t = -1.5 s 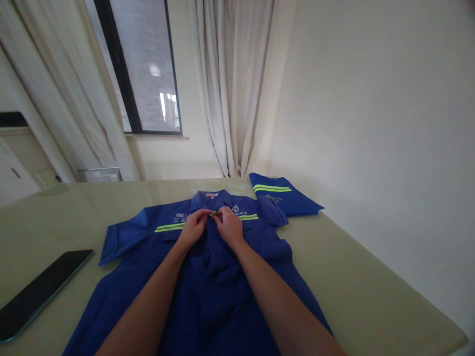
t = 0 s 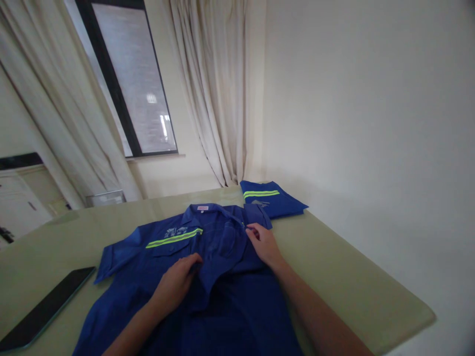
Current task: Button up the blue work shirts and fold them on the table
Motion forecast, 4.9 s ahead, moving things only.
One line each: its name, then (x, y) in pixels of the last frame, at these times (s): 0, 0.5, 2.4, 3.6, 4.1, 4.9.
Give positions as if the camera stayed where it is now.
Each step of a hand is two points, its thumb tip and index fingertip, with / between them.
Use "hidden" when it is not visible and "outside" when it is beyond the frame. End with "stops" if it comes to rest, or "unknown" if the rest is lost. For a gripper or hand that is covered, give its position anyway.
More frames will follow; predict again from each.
blue work shirt with reflective stripes and white lettering: (210, 281) (131, 227) (119, 221) stops
blue work shirt with reflective stripes: (272, 200) (272, 200) (219, 249) (223, 253) (214, 268) (219, 261)
left hand: (192, 263)/(199, 263) (165, 235)/(163, 224) unknown
right hand: (251, 229)/(248, 225) (258, 227)/(261, 212) (241, 247)/(244, 228) (266, 218)/(267, 209) (251, 276)/(239, 276) (319, 257)/(317, 263)

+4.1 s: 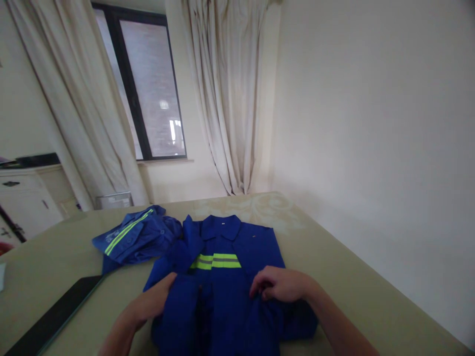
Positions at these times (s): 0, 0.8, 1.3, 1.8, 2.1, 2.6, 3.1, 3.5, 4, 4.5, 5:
blue work shirt with reflective stripes: (223, 287) (227, 280) (230, 272) (229, 254) (229, 250) stops
left hand: (183, 299)/(183, 291) (148, 292)/(164, 299) (224, 273)/(220, 253) (223, 268)/(227, 261) (218, 272)/(225, 259) (209, 283)/(225, 275) (229, 283)/(237, 280) (232, 294)/(239, 282) (225, 280)/(232, 275) (231, 282)/(233, 277) (229, 285)/(234, 282)
right hand: (266, 302)/(251, 300) (343, 285)/(340, 292) (247, 278)/(249, 253) (249, 239)/(251, 233) (262, 236)/(257, 229) (231, 286)/(235, 285) (242, 282)/(244, 284) (237, 268)/(240, 269) (237, 281)/(229, 275) (235, 275)/(237, 281) (233, 275)/(234, 281)

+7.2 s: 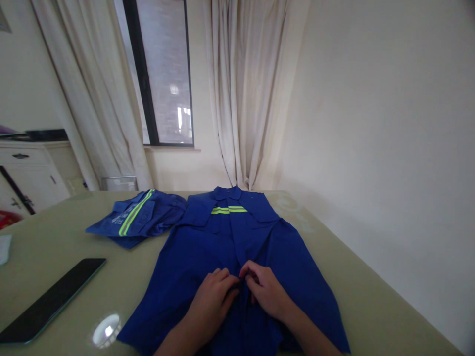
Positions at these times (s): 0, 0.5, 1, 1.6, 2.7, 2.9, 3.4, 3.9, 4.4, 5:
blue work shirt with reflective stripes: (234, 255) (234, 256) (233, 256) (233, 256) (232, 264) (234, 267) (232, 281) (228, 279) stops
left hand: (235, 289)/(242, 286) (235, 283)/(236, 287) (235, 272)/(234, 286) (236, 271)/(236, 282) (225, 276)/(232, 264) (224, 280)/(237, 259) (225, 271)/(230, 271) (224, 263)/(227, 269) (229, 263)/(229, 254) (227, 259)/(227, 254)
right hand: (246, 278)/(241, 279) (246, 278)/(241, 284) (236, 283)/(235, 277) (238, 276)/(236, 283) (237, 278)/(246, 288) (248, 276)/(236, 269) (237, 275)/(236, 270) (230, 271)/(229, 270) (230, 268)/(229, 268) (231, 266)/(230, 272)

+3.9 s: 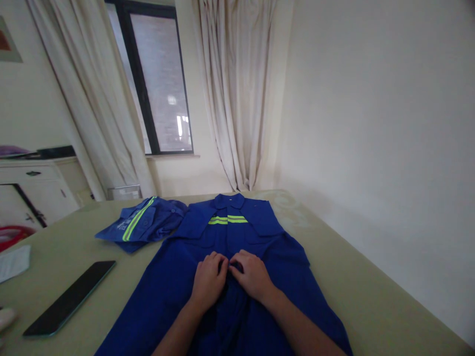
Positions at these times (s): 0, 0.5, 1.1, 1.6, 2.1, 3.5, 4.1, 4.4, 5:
blue work shirt with reflective stripes: (229, 275) (228, 275) (226, 274) (233, 274) (239, 283) (233, 280) (241, 290) (240, 289) (237, 281)
left hand: (224, 261)/(227, 266) (228, 259)/(228, 252) (226, 256)/(227, 251) (231, 264)/(232, 252) (235, 276)/(240, 267) (229, 253)/(234, 253) (237, 291)/(243, 269) (234, 272)/(240, 272) (231, 248)/(236, 249)
right hand: (230, 267)/(229, 266) (230, 265)/(229, 265) (230, 263)/(230, 268) (247, 260)/(235, 248) (240, 253)/(241, 252) (237, 255)/(236, 258) (241, 252)/(238, 251) (240, 247)/(235, 251) (238, 253)/(238, 254)

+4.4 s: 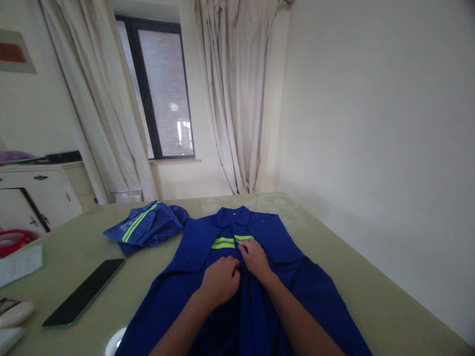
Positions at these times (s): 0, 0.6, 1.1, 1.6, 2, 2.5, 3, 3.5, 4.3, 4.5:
blue work shirt with reflective stripes: (243, 286) (239, 279) (237, 277) (238, 277) (238, 277) (242, 277) (231, 277) stops
left hand: (237, 269)/(242, 269) (233, 247)/(238, 248) (233, 246)/(236, 248) (232, 244)/(235, 245) (232, 246)/(236, 246) (237, 253)/(240, 243) (228, 237)/(226, 233) (232, 242)/(232, 242) stops
right hand: (242, 246)/(237, 250) (240, 251)/(240, 253) (239, 244)/(240, 251) (238, 244)/(240, 250) (239, 249)/(239, 251) (251, 238)/(245, 236) (234, 264)/(229, 268) (243, 248)/(233, 243) (239, 247)/(234, 244) (238, 247)/(235, 246)

